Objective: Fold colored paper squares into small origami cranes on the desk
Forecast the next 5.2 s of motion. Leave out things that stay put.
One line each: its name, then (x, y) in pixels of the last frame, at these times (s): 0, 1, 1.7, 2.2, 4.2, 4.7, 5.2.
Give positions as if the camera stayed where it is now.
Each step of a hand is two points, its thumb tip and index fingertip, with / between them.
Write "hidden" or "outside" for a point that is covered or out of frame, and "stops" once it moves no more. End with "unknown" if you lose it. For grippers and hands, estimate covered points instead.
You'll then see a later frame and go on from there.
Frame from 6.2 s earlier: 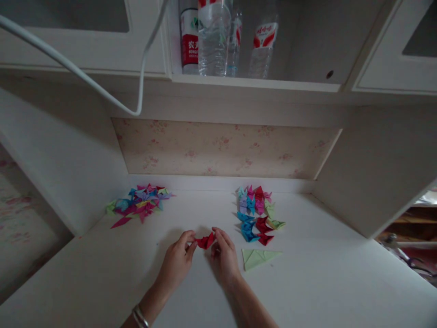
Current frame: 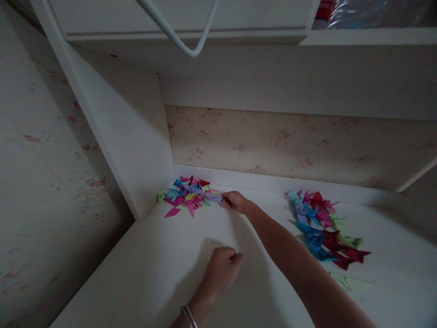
purple origami piece: hidden (397, 278) (374, 272) (385, 277) stops
left hand: (240, 255)/(232, 268) (242, 253)/(232, 264) (245, 254)/(233, 265) (244, 255)/(234, 267) (200, 200)/(203, 200) unknown

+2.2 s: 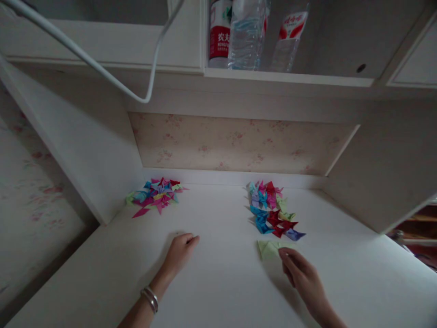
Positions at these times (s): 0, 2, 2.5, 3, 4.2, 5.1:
magenta paper crane: (161, 203) (161, 203) (161, 203) (164, 203) (234, 251) (235, 244)
left hand: (198, 237)/(189, 248) (165, 197)/(169, 198) unknown
right hand: (281, 253)/(278, 253) (216, 270)/(212, 278) (215, 270)/(212, 277) (215, 270)/(212, 276) (234, 245)/(228, 248) (243, 239)/(236, 238)

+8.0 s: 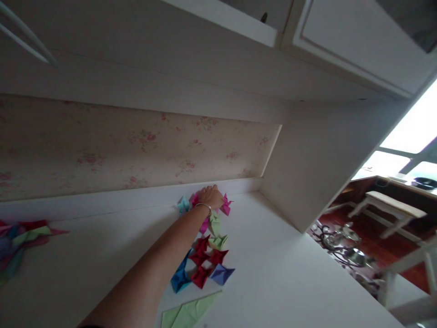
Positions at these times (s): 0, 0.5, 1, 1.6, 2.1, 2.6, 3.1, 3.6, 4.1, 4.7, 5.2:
left hand: (222, 201)/(217, 192) (220, 202)/(217, 195) (174, 225)/(180, 224) outside outside outside outside outside outside outside outside

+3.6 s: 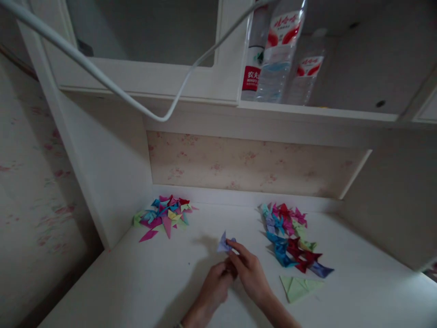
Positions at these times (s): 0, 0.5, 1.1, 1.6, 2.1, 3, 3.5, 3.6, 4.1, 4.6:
lavender paper crane: (225, 244) (242, 266) (239, 267) (241, 273) (241, 283) (244, 271) stops
left hand: (237, 270)/(241, 274) (239, 267)/(239, 266) (245, 278)/(241, 264) (240, 277)/(239, 266) (241, 276)/(241, 275) (247, 278)/(247, 285) (245, 276)/(243, 294) stops
right hand: (232, 251)/(227, 242) (251, 270)/(242, 263) (250, 271)/(248, 260) (256, 264)/(254, 252) (249, 282)/(245, 270) (248, 264)/(244, 270) stops

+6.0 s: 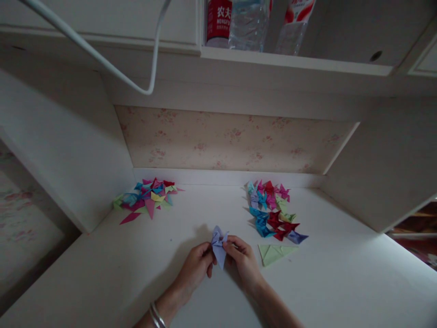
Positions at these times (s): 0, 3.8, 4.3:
lavender paper crane: (219, 245) (297, 201) (297, 201)
left hand: (216, 252)/(218, 259) (158, 205)/(159, 209) unknown
right hand: (224, 242)/(221, 245) (213, 268)/(208, 270) (215, 259)/(210, 262)

